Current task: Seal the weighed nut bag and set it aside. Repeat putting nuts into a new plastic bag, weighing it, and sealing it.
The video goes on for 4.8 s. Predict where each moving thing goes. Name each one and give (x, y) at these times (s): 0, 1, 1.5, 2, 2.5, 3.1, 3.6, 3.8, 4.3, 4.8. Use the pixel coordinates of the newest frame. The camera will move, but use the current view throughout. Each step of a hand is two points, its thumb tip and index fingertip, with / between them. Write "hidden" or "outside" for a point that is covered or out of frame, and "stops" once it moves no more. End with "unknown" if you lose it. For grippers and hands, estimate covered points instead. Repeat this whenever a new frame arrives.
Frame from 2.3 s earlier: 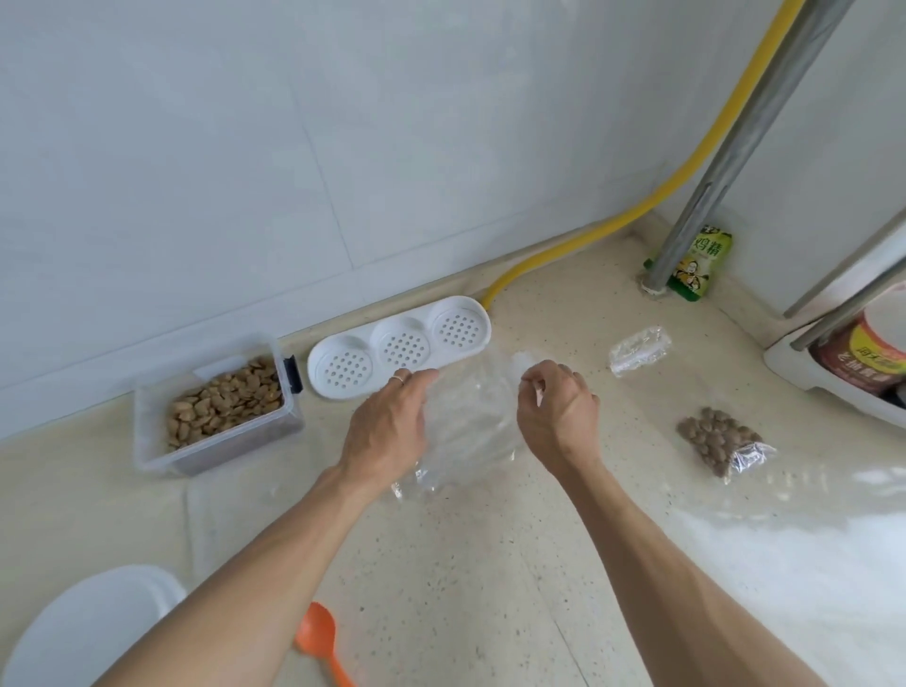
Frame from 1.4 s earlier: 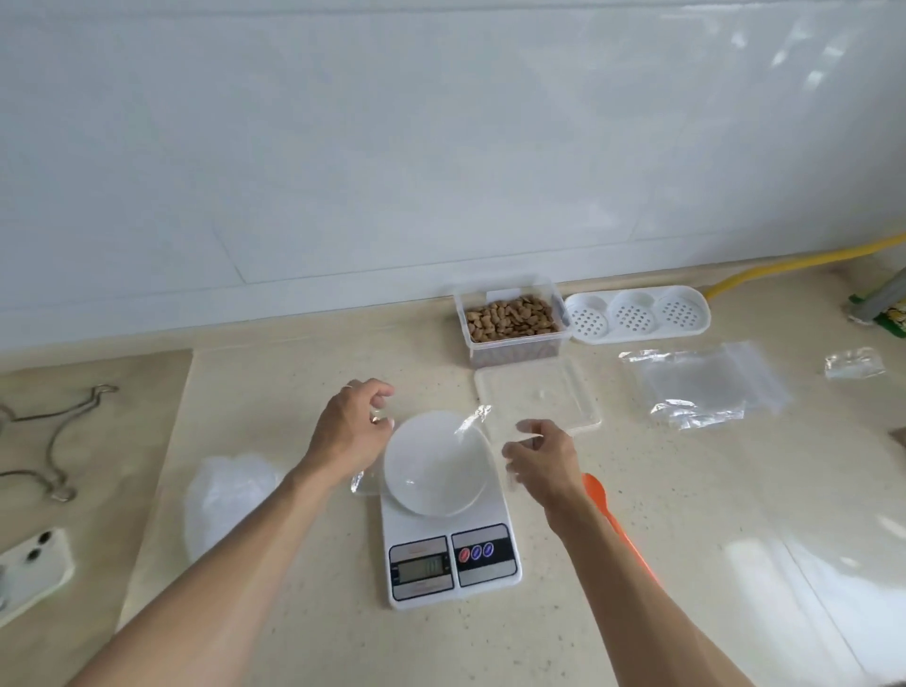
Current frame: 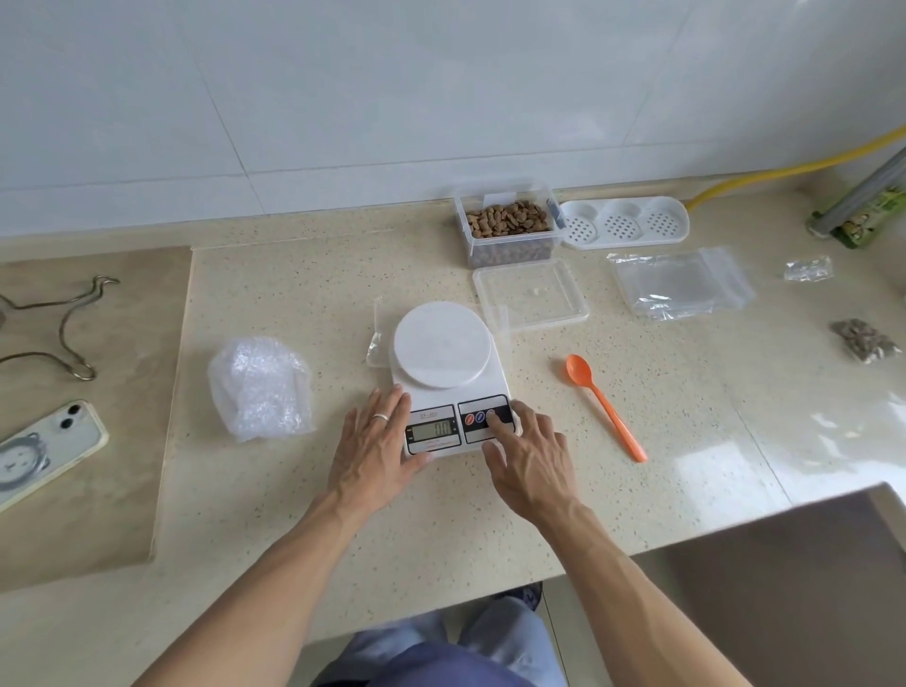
orange plastic spoon: (604, 404) (604, 404) (631, 407) (545, 331) (527, 270) (554, 261) (588, 222) (574, 204) (528, 215) (550, 195)
clear zip bag: (436, 334) (436, 334) (436, 334) (436, 334) (458, 306) (479, 305) (500, 258) (491, 245) (476, 236) (449, 216)
left hand: (432, 447)/(403, 389) (493, 403)/(477, 354) (526, 374)/(522, 327) (475, 322)/(468, 283) (476, 256)/(486, 265) (492, 257)/(500, 273) (488, 209)/(454, 243) (471, 186)/(424, 220) (502, 259)/(494, 191) (479, 234)/(449, 196)
right hand: (489, 437)/(491, 408) (569, 421)/(591, 395) (648, 416)/(633, 413) (524, 336)/(533, 338) (503, 299)/(507, 290) (523, 296)/(522, 289) (561, 255)/(549, 251) (544, 243)/(540, 228) (503, 222)/(496, 236) (567, 183)/(574, 169)

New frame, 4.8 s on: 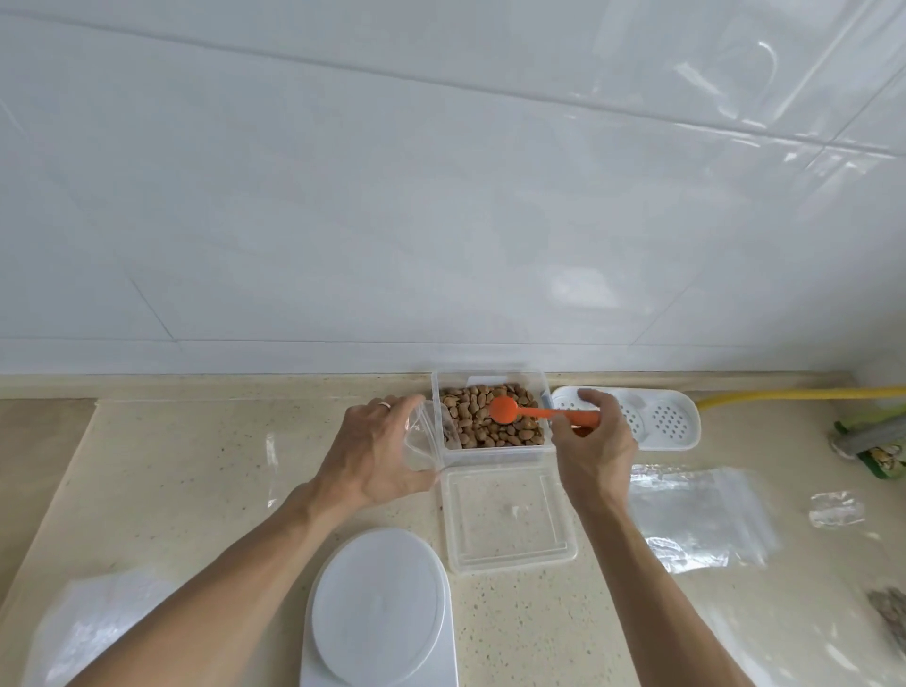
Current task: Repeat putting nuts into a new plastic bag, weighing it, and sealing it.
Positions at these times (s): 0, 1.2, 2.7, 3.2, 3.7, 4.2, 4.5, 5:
orange plastic spoon: (544, 414) (523, 410) (534, 422) (512, 411) (565, 395) (532, 426) (559, 411) (503, 412)
clear zip bag: (413, 439) (490, 411) (438, 415) (458, 406) (446, 409) (439, 415) (446, 409) (447, 407)
left hand: (447, 473)/(421, 396) (517, 452)/(492, 353) (450, 442)/(436, 365) (472, 421)/(453, 350) (458, 429)/(438, 355) (450, 441)/(431, 365) (455, 432)/(435, 358) (465, 429)/(440, 357)
right hand: (566, 412)/(576, 393) (552, 400)/(546, 391) (564, 429)/(560, 422) (539, 408)/(529, 407) (598, 394)/(589, 388) (569, 436)/(558, 426) (598, 428)/(589, 416) (530, 410)/(513, 411)

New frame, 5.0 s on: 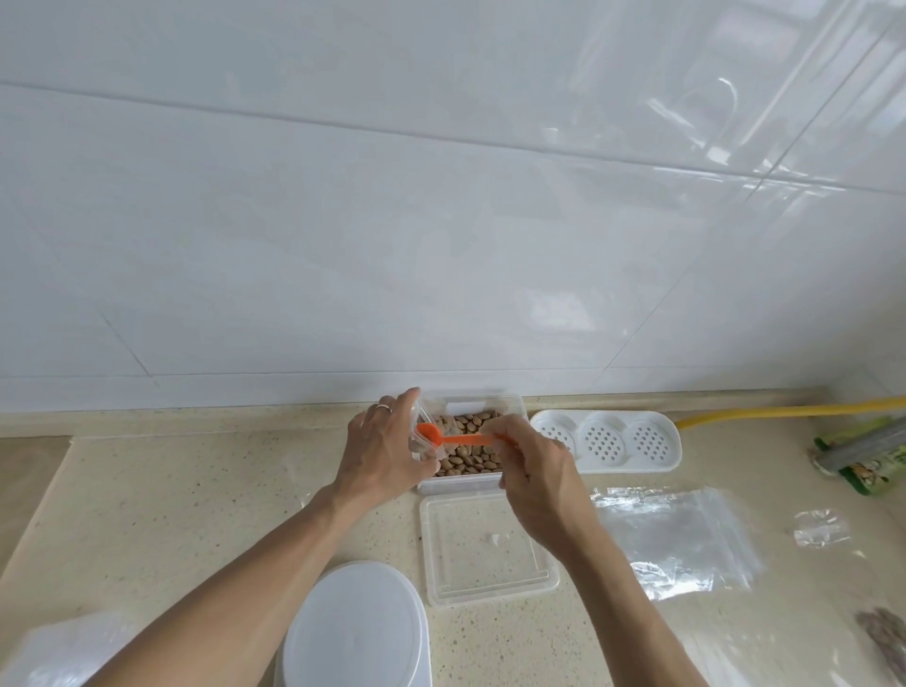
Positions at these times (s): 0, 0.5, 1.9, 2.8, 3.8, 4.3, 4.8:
orange plastic spoon: (470, 439) (520, 422) (498, 427) outside outside stops
clear zip bag: (420, 435) (419, 436) (431, 440) (538, 686) (495, 679) (422, 610) (418, 614)
left hand: (441, 456)/(415, 384) (431, 460)/(410, 385) (441, 460)/(424, 383) outside/(565, 591) (442, 636)/(446, 659) (371, 580)/(389, 586) (333, 607)/(336, 554)
right hand: (500, 436)/(483, 438) (553, 422)/(537, 417) (544, 429)/(525, 423) outside (618, 622)/(594, 626) (506, 613)/(500, 614) (506, 596)/(526, 573)

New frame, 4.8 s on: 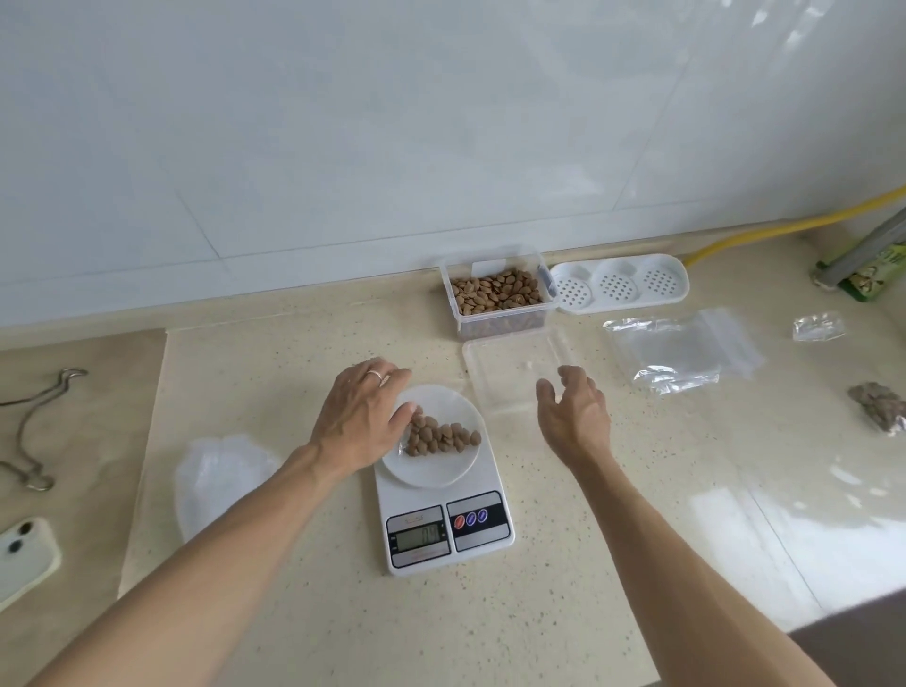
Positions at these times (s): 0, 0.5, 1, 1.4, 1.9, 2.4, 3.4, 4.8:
clear zip bag: (474, 408) (474, 408) (474, 408) (474, 408) (474, 408) (485, 396) (546, 372) (677, 373)
left hand: (409, 403)/(403, 372) (390, 473)/(374, 413) (414, 467)/(396, 406) (463, 419)/(446, 367) (522, 375)/(511, 347) (515, 335)/(506, 344) (562, 286)/(579, 306) (707, 298)/(698, 314)
right hand: (544, 381)/(558, 370) (474, 400)/(488, 355) (484, 397)/(500, 355) (545, 371)/(560, 352) (570, 426)/(577, 423) (531, 399)/(535, 394) (584, 297)/(581, 329) (731, 306)/(719, 325)

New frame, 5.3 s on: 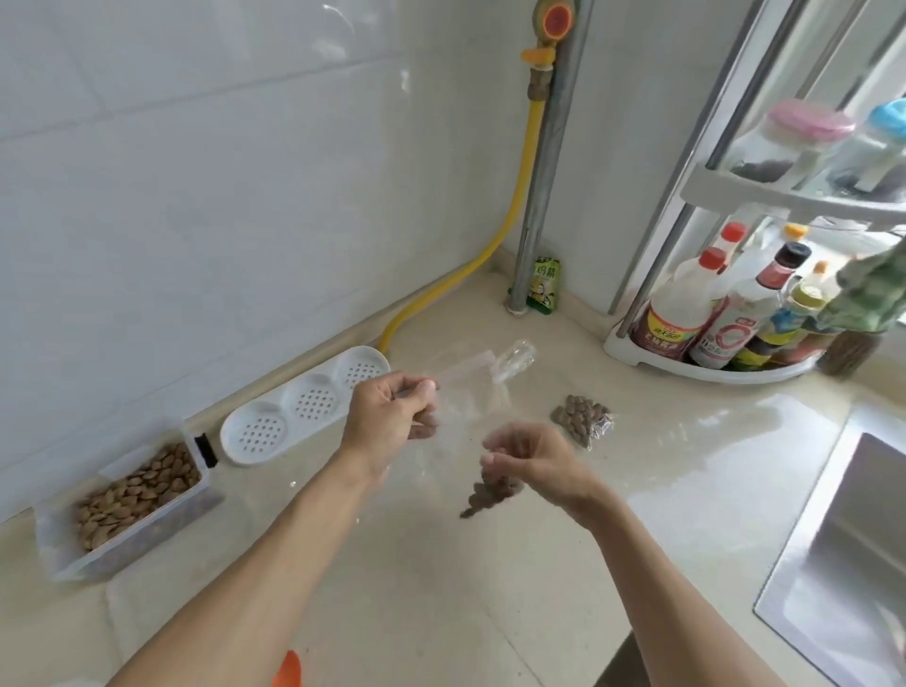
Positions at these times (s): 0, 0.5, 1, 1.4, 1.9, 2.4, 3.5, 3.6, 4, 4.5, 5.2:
clear zip bag: (474, 436) (523, 417) (514, 411) (522, 420) stops
clear zip bag: hidden hidden hidden (405, 432) (391, 448) (347, 455) outside outside outside stops
left hand: (428, 386)/(437, 393) (471, 397)/(468, 408) (468, 405)/(457, 374) (412, 453)/(366, 398) (358, 466)/(353, 434) (324, 425)/(326, 420) outside outside outside outside outside
right hand: (482, 458)/(490, 457) (522, 436)/(530, 404) (507, 428)/(514, 398) (428, 435)/(441, 414) (421, 447)/(426, 446) (363, 405)/(374, 388) (101, 685)/(137, 656) (110, 683)/(156, 646) outside outside outside

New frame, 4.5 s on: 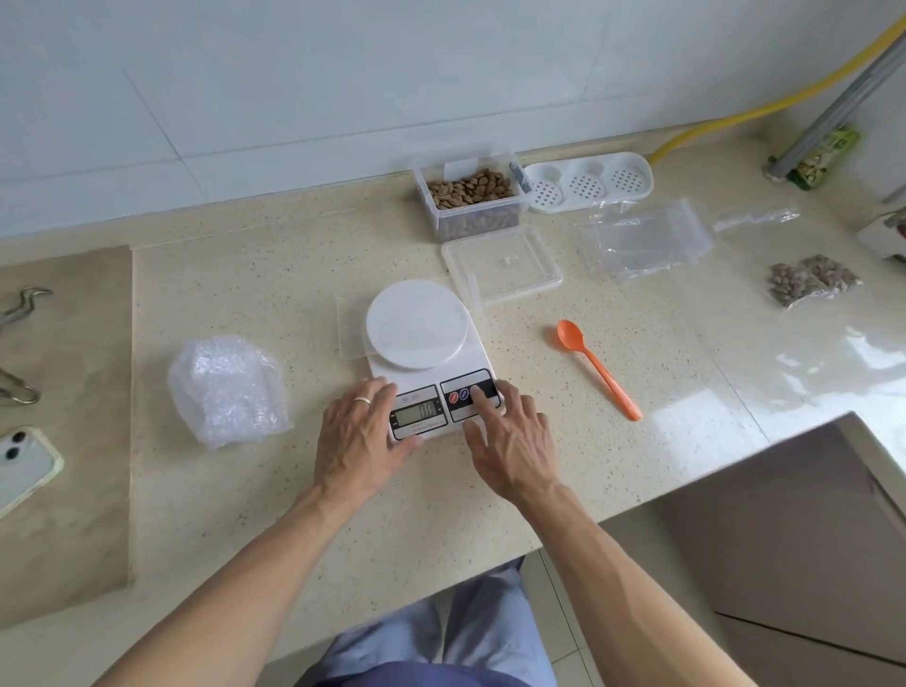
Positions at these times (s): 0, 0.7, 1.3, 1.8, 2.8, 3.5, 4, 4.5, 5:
orange plastic spoon: (597, 367) (597, 367) (600, 371) (581, 335) (514, 225) (540, 191) (506, 176) (506, 173) (520, 166)
clear zip bag: (408, 320) (408, 320) (408, 320) (408, 320) (432, 279) (448, 250) (459, 217) (425, 192) (409, 194)
left hand: (417, 448)/(386, 394) (421, 443)/(389, 391) (527, 359)/(505, 336) (507, 326)/(486, 308) (453, 224)/(459, 236) (446, 178)/(438, 224) (489, 250)/(462, 162) (452, 221)/(427, 162) (423, 217)/(402, 164)
right hand: (469, 416)/(477, 383) (472, 416)/(475, 386) (613, 382)/(626, 367) (582, 350)/(576, 347) (476, 256)/(477, 256) (513, 235)/(500, 238) (475, 204)/(464, 198) (527, 177)/(519, 188) (537, 139)/(540, 140)

